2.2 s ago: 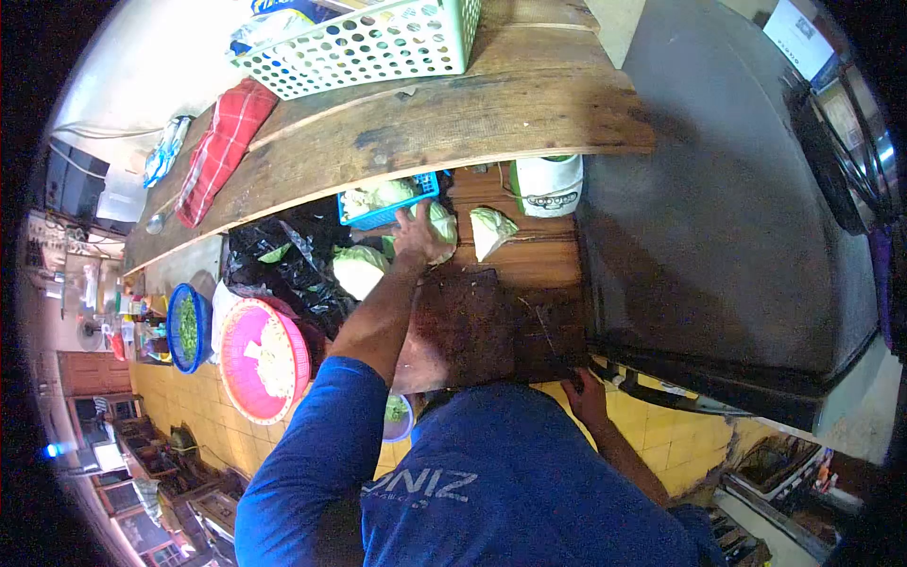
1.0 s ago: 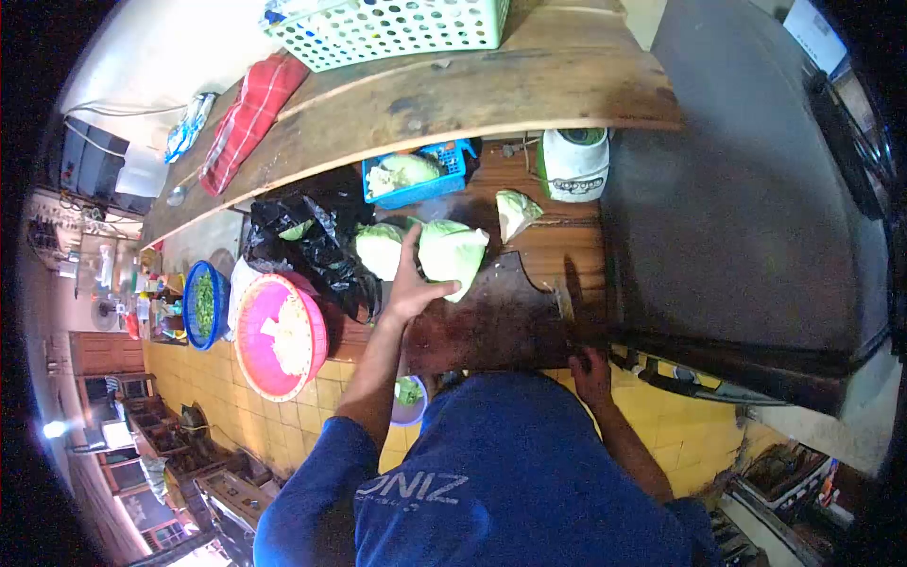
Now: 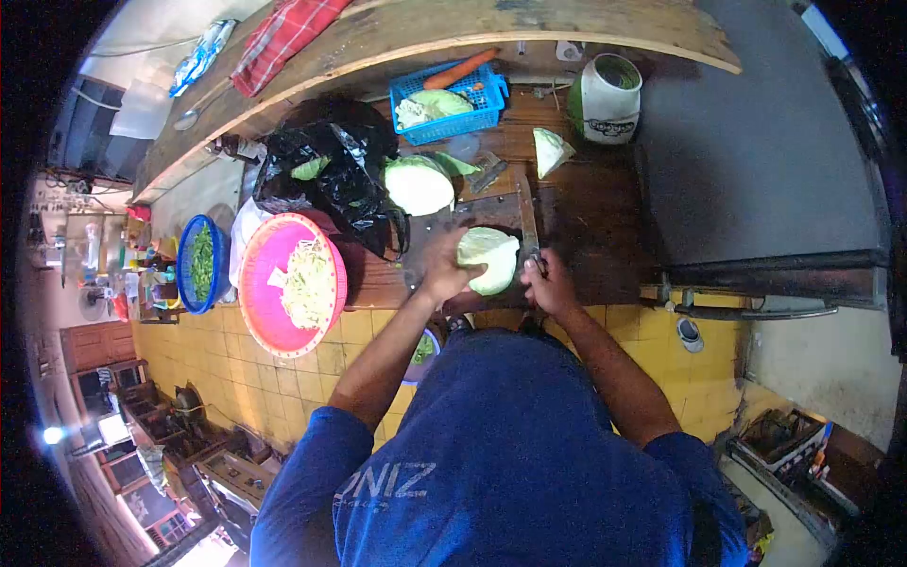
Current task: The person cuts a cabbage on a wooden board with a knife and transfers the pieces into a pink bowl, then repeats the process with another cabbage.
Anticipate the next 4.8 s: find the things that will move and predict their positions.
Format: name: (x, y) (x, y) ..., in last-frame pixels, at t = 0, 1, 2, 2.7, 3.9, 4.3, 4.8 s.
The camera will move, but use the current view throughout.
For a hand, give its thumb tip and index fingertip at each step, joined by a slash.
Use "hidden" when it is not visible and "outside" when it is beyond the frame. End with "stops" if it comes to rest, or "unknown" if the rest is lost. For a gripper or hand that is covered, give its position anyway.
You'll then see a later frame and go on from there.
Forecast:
large cabbage wedge: (489, 259) (503, 255) (449, 244) (479, 245) (485, 244) (521, 254) (517, 264)
kitchen knife: (527, 220) (518, 259) (552, 229) (549, 197) (569, 267) (554, 253) (545, 250)
small white cabbage core piece: hidden (547, 214) (547, 214) (527, 232) hidden hidden hidden
left hand: (487, 264)/(467, 224) (512, 266)/(479, 223) (462, 262)/(445, 220) (440, 339)/(423, 325) (479, 273)/(484, 229) (522, 281)/(541, 230) (503, 275)/(540, 236)
right hand: (528, 258)/(532, 255) (532, 294)/(540, 287) (551, 260)/(562, 241) (540, 226)/(546, 209) (567, 303)/(578, 294) (562, 290)/(571, 279) (546, 283)/(556, 276)

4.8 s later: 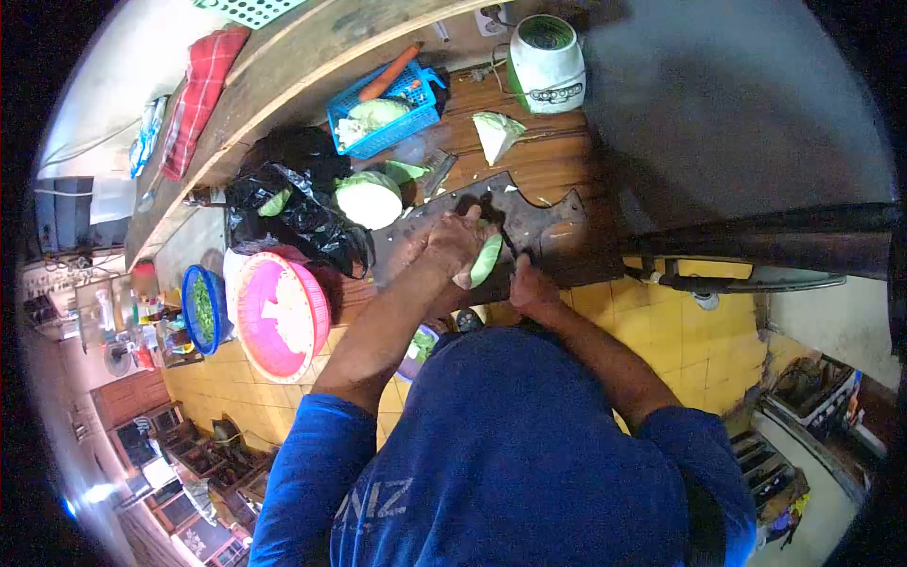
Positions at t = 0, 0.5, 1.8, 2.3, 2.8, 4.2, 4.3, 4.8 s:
kitchen knife: (507, 240) (505, 239) (492, 226) (490, 227) (496, 237) (492, 237) stops
left hand: (458, 277)/(494, 229) (461, 282)/(489, 230) (456, 281)/(479, 231) (457, 281)/(477, 230) (458, 279)/(479, 230) (455, 283)/(471, 236) (450, 282)/(468, 232) (450, 281)/(465, 229)
right hand: (512, 275)/(523, 265) (507, 268)/(517, 259) (500, 262)/(508, 251) stops

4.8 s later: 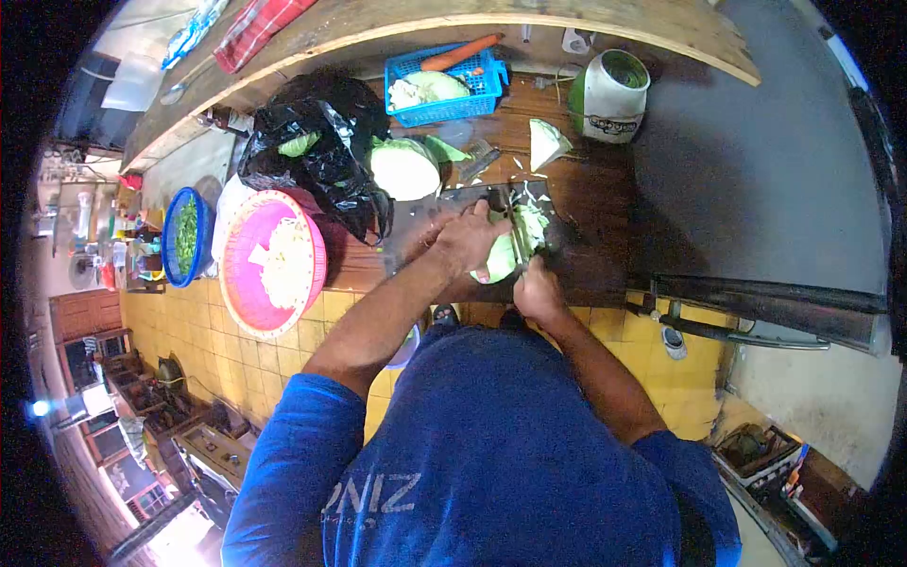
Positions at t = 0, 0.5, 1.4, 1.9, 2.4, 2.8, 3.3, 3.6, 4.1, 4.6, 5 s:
kitchen knife: (519, 237) (513, 236) (510, 247) (508, 247) (505, 241) (505, 243) (502, 241) (505, 245) (507, 247) (501, 247) (500, 242)
left hand: (477, 271)/(504, 224) (475, 273)/(501, 228) (478, 267)/(500, 226) (479, 275)/(496, 229) (474, 274)/(491, 228) (476, 273)/(491, 227) (472, 270)/(490, 227) (472, 271)/(488, 225) (475, 265)/(487, 228) stops
right hand: (522, 272)/(533, 261) (512, 279)/(522, 266) (509, 286)/(520, 277) (508, 287)/(520, 277) (505, 289)/(516, 271) (509, 292)/(521, 274) (511, 292)/(520, 278) (503, 281)/(511, 270) (510, 285)/(518, 270) (507, 293)/(514, 280) (504, 286)/(513, 277)

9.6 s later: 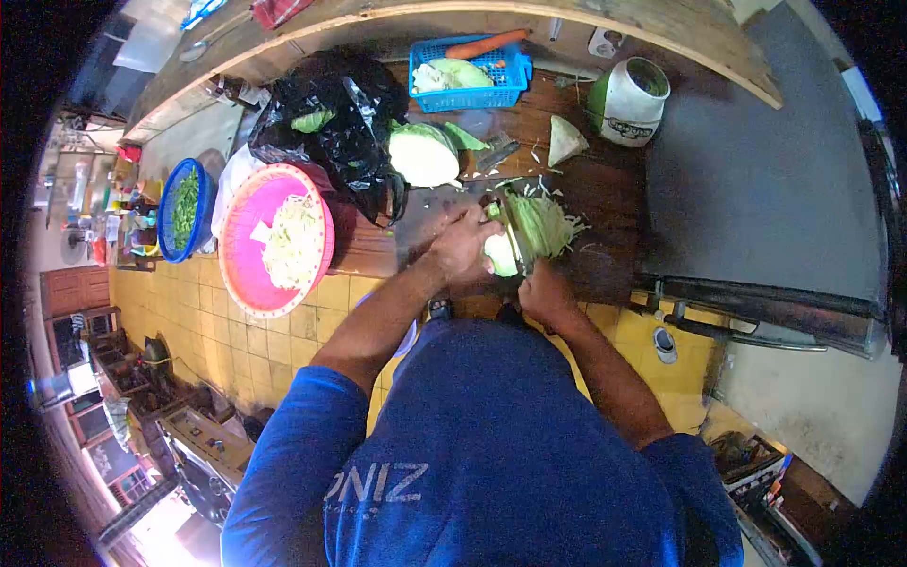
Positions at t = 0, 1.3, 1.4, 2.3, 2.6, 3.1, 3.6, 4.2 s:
right hand: (525, 277)/(534, 254) (525, 293)/(537, 282) (520, 288)/(531, 278) (517, 281)/(526, 271) stops

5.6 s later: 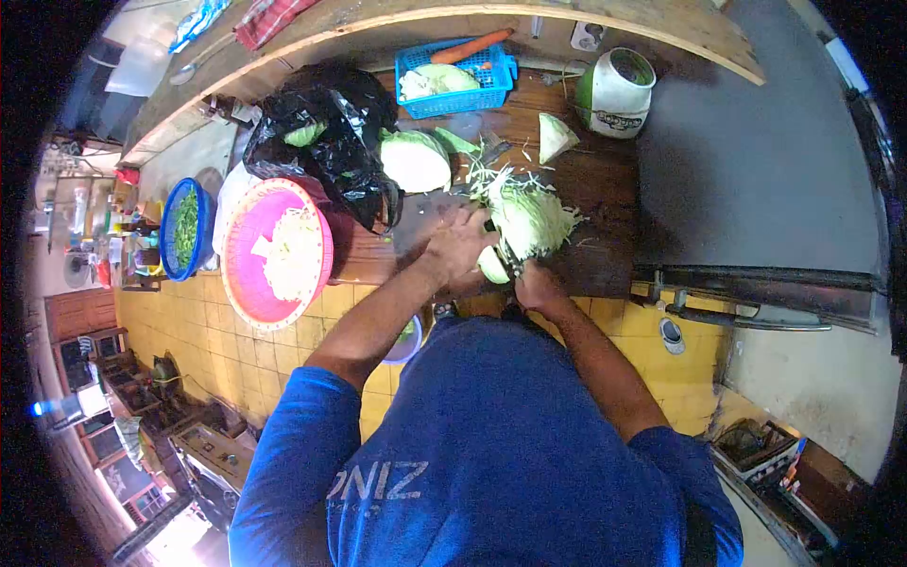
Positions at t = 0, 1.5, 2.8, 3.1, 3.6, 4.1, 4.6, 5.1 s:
large cabbage wedge: (492, 261) (464, 260) (460, 261) (459, 262) stops
kitchen knife: (506, 255) (477, 241) (461, 234) (459, 236) (463, 243) (462, 251) stops
left hand: (475, 254)/(493, 230) (443, 272)/(468, 243) (455, 264)/(460, 245) (446, 266)/(459, 243) (444, 267)/(459, 240) (442, 270)/(456, 246) (447, 269)/(451, 247) (444, 270)/(446, 250)
right hand: (516, 274)/(524, 267) (490, 274)/(499, 261) (487, 271)/(496, 257) (483, 268)/(494, 256) (485, 279)/(493, 271) (481, 284)/(487, 275) (470, 280)/(477, 268) (473, 275)/(480, 266)

